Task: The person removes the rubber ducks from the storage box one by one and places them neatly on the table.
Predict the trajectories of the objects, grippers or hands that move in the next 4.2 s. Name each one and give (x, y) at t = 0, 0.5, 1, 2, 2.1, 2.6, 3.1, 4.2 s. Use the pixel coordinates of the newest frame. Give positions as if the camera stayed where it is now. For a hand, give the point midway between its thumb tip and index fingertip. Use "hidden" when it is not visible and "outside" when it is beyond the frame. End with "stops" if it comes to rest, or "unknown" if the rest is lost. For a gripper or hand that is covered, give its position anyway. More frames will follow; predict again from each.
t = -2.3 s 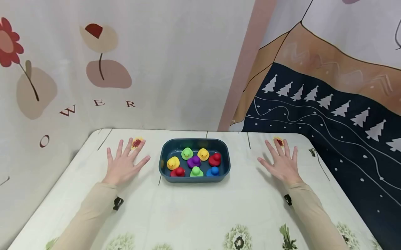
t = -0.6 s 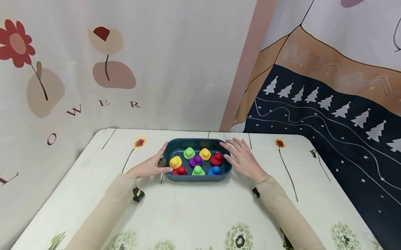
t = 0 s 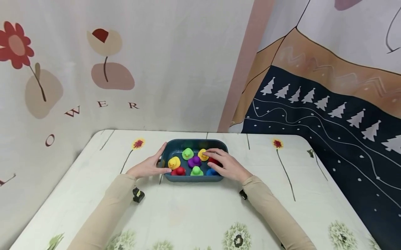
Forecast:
green rubber duck: (197, 172) (197, 172) (197, 172) (198, 171) (198, 171) (201, 167) (206, 164) (229, 153)
right hand: (200, 160) (193, 163) (189, 166) (192, 170) (192, 170) (195, 164) (201, 160) (225, 149)

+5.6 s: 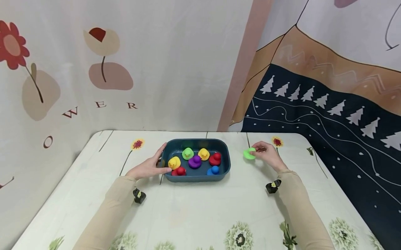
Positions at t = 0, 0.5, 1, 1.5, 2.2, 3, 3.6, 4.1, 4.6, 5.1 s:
green rubber duck: (249, 153) (248, 155) (242, 154) (239, 152) stops
right hand: (246, 151) (246, 153) (239, 151) (236, 151) (239, 148) (227, 149) (219, 149) (205, 153) (197, 156) (192, 156)

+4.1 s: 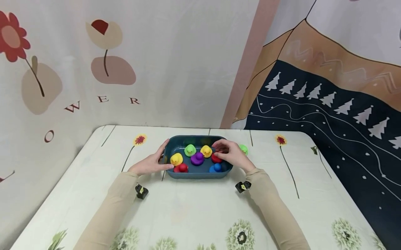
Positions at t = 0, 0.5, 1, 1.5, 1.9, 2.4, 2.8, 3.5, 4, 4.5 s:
purple rubber duck: (197, 159) (197, 159) (197, 159) (197, 162) (196, 164) (196, 162) (198, 160) (208, 156) (217, 152) (223, 151)
right hand: (208, 150) (200, 153) (194, 153) (193, 159) (192, 162) (193, 160) (195, 158) (205, 154) (214, 151) (220, 149)

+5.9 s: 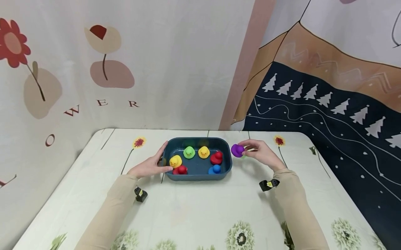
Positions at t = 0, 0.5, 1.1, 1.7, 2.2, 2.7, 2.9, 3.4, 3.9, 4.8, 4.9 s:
purple rubber duck: (237, 151) (243, 150) (249, 150) (253, 149) (253, 151) stops
right hand: (235, 149) (241, 148) (246, 148) (251, 148) (251, 150) (251, 152) (252, 151) (249, 148) (239, 151) (223, 155) (221, 155)

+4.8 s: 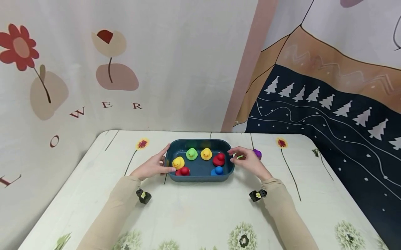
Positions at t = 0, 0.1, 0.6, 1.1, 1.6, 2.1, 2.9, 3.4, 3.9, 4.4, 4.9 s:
red rubber duck: (183, 172) (183, 172) (183, 172) (183, 172) (183, 172) (183, 171) (184, 169) (194, 167) (203, 165) (213, 163) (220, 161)
right hand: (225, 156) (223, 156) (207, 160) (193, 163) (182, 165) (178, 169) (179, 168) (190, 166) (199, 164) (210, 162) (217, 159)

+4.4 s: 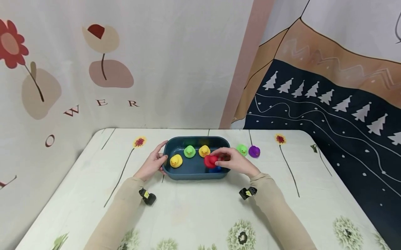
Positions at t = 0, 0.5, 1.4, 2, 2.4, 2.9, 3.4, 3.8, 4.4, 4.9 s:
red rubber duck: (211, 161) (218, 159) (232, 157) (243, 158) (250, 160) (260, 162) (265, 162) (268, 158) (268, 153) (267, 152)
right hand: (208, 160) (215, 157) (229, 155) (241, 156) (247, 158) (257, 160) (263, 160) (265, 156) (266, 151) (265, 151)

